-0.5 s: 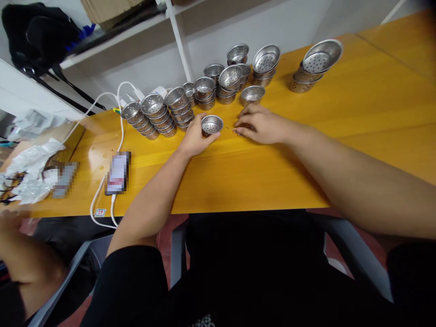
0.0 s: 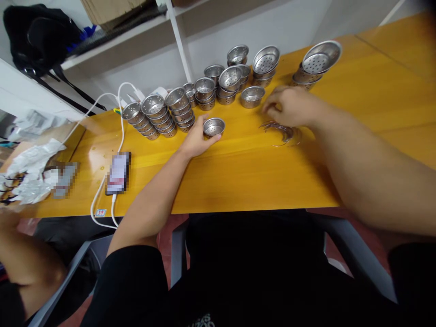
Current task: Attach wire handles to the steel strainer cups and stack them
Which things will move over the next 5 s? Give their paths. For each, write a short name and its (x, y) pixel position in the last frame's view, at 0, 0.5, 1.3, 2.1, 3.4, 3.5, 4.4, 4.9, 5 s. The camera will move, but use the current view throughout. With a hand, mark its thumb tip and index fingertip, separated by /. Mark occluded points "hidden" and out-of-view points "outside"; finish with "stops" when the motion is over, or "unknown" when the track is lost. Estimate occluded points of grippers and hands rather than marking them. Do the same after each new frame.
steel strainer cup: (214, 128) (221, 132) (224, 139) (224, 139) (224, 138) (224, 139) (224, 137) (222, 126) (222, 125)
steel strainer cup: (252, 97) (254, 98) (221, 120) (220, 121) (222, 126) (222, 126) (222, 125) (221, 115) (221, 115)
steel strainer cup: (230, 78) (230, 78) (230, 78) (230, 78) (230, 78) (230, 78) (232, 78) (240, 75) (244, 81)
left hand: (220, 138)/(208, 116) (226, 139)/(215, 115) (227, 138)/(222, 106) (226, 136)/(218, 107) (225, 140)/(220, 115) (224, 140)/(221, 115) (218, 138)/(213, 111) (217, 131)/(208, 110) (218, 130)/(208, 110)
right hand: (267, 110)/(261, 113) (256, 104)/(254, 100) (223, 133)/(218, 128) (222, 133)/(219, 125) (227, 132)/(225, 133) (226, 131)/(225, 133) (237, 94)/(234, 88) (244, 95)/(239, 92) (244, 100)/(239, 99)

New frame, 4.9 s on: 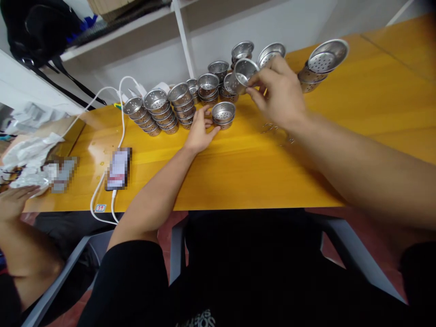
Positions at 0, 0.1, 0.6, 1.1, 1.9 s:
steel strainer cup: (246, 72) (249, 78) (221, 110) (222, 111) (211, 106)
left hand: (220, 129)/(211, 107) (220, 128)/(210, 107) (226, 129)/(218, 95) (225, 130)/(220, 98) (216, 120)/(205, 89)
right hand: (249, 92)/(244, 89) (248, 98)/(244, 97) (227, 130)/(212, 119) (226, 125)/(216, 113) (249, 118)/(253, 115)

